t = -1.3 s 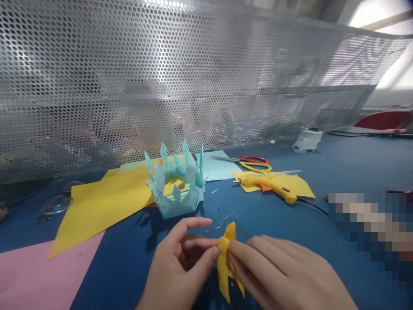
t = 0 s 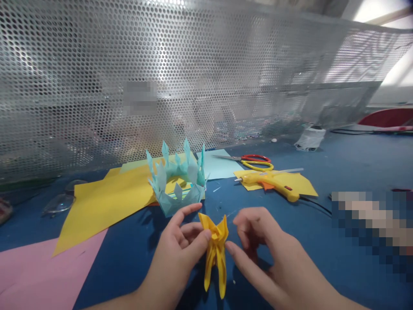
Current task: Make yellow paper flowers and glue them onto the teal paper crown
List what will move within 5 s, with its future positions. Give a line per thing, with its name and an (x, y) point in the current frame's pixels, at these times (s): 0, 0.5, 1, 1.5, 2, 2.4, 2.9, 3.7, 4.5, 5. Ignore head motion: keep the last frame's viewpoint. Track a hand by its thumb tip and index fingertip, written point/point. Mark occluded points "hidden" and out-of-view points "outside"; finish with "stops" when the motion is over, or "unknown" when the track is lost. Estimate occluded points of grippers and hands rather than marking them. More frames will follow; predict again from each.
yellow folded paper flower: (216, 243) (218, 247) (219, 255) (224, 261) (227, 262) (229, 260) (230, 259) (226, 260) (222, 258) (226, 254)
left hand: (218, 229)/(200, 208) (218, 244)/(207, 215) (220, 252)/(216, 225) (230, 256)/(224, 223) (235, 276)/(227, 225) (239, 269)/(226, 226) (240, 272)/(228, 230) (243, 265)/(229, 228) (234, 265)/(218, 224) (234, 271)/(225, 236)
right hand: (236, 240)/(233, 232) (220, 243)/(220, 253) (217, 251)/(222, 262) (225, 266)/(234, 292) (220, 251)/(240, 292) (226, 251)/(254, 278) (226, 240)/(230, 251) (230, 251)/(235, 256) (222, 243)/(228, 259) (225, 237)/(236, 253)

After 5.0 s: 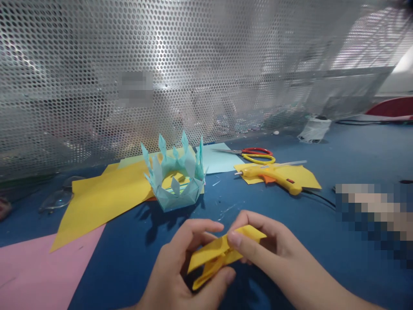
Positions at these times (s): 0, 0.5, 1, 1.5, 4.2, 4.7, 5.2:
yellow folded paper flower: (223, 251) (225, 238) (227, 251) (224, 244) (210, 232) (204, 227) (202, 226)
left hand: (232, 267)/(223, 232) (228, 242)/(223, 232) (232, 243)/(233, 241) (230, 236)/(229, 236) (216, 222)/(201, 236) (213, 222)/(197, 234) (210, 218)/(196, 230)
right hand: (223, 233)/(234, 249) (219, 234)/(224, 247) (226, 240)/(233, 256) (220, 239)/(233, 244) unknown

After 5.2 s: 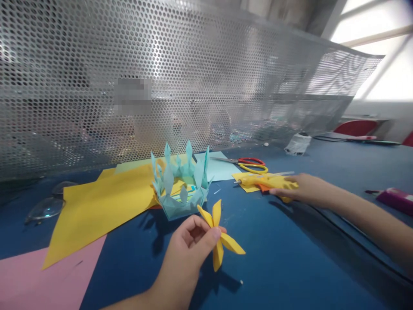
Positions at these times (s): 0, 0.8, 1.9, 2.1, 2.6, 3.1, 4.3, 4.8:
yellow hot glue gun: (268, 183) (267, 169) (269, 192) (270, 191) (275, 180) (273, 195) (275, 187) (279, 196)
left hand: (226, 226)/(210, 239) (222, 219)/(210, 232) (226, 224)/(212, 234) (226, 225)/(212, 235) (229, 223)/(213, 235) (229, 223)/(213, 234) (230, 222)/(204, 215) (229, 221)/(203, 214)
right hand: (283, 176)/(282, 174) (255, 185)/(254, 186) (264, 205)/(274, 213) (265, 203)/(279, 215) (268, 193)/(279, 205) (265, 204)/(267, 205) (268, 197)/(272, 207) (267, 203)/(264, 199)

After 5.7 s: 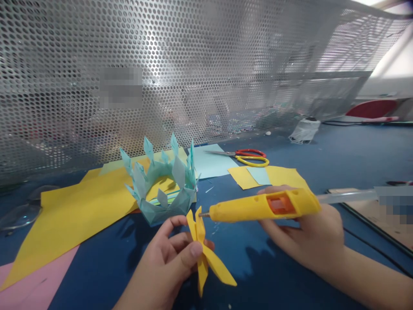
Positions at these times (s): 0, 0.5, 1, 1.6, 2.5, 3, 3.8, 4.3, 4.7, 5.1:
yellow folded paper flower: (204, 248) (205, 249) (204, 248) (203, 247) (203, 247) (205, 248) (203, 244) (202, 243) (199, 239) (196, 236)
yellow hot glue gun: (268, 207) (275, 211) (272, 208) (274, 225) (277, 228) (271, 214) (277, 230) (273, 219) (266, 213) (270, 219)
left hand: (210, 239)/(190, 223) (212, 240)/(193, 225) (209, 239)/(191, 224) (207, 237)/(191, 219) (209, 235)/(192, 220) (212, 240)/(193, 224) (210, 237)/(190, 215) (210, 233)/(188, 213) (204, 233)/(184, 211) (198, 224)/(182, 209)
right hand: (262, 204)/(260, 198) (264, 206)/(263, 203) (265, 206)/(262, 203) (265, 212)/(261, 208) (260, 214)/(258, 203) (263, 208)/(265, 209) (264, 214)/(263, 213) (265, 215)/(265, 213) (267, 213)/(266, 212) (270, 215)/(265, 208)

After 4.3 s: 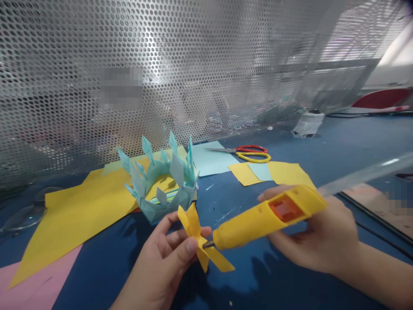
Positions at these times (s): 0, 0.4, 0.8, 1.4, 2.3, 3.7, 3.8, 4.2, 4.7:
yellow folded paper flower: (201, 241) (198, 237) (196, 234) (199, 240) (208, 251) (214, 255) (214, 255) (213, 255) (217, 259)
yellow hot glue gun: (272, 215) (265, 209) (270, 216) (263, 164) (272, 176) stops
left hand: (208, 231)/(188, 211) (202, 230)/(184, 209) (197, 222)/(182, 207) (200, 228)/(184, 232) (210, 242)/(199, 243) (210, 253)/(207, 257) (211, 254)/(208, 257) (208, 251)/(208, 259) (210, 259)/(216, 269)
right hand: (265, 211)/(265, 209) (267, 209)/(266, 209) (270, 211)/(265, 204) (262, 176)/(271, 173) (224, 269)/(217, 279) (230, 265)/(225, 285) (230, 264)/(225, 284) (226, 264)/(226, 272) (214, 267)/(224, 251)

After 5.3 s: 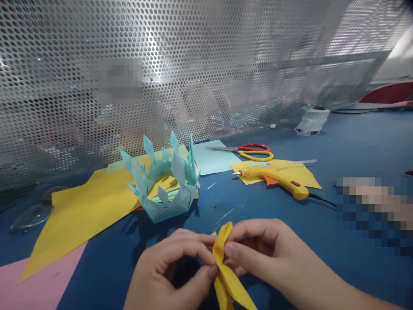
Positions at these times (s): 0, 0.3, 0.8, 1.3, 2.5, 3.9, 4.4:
yellow folded paper flower: (221, 262) (222, 262) (223, 265) (218, 258) (219, 258) (222, 270) (224, 277)
left hand: (209, 261)/(219, 270) (213, 263)/(223, 275) (218, 269)/(224, 281) (221, 251)/(206, 249) (221, 266)/(217, 260) outside/(226, 261) (228, 302)/(225, 268)
right hand: (214, 267)/(220, 254) (215, 269)/(223, 258) (213, 267)/(227, 257) (219, 258)/(224, 253) (230, 258)/(225, 270) (233, 269)/(225, 287) (230, 276)/(225, 293)

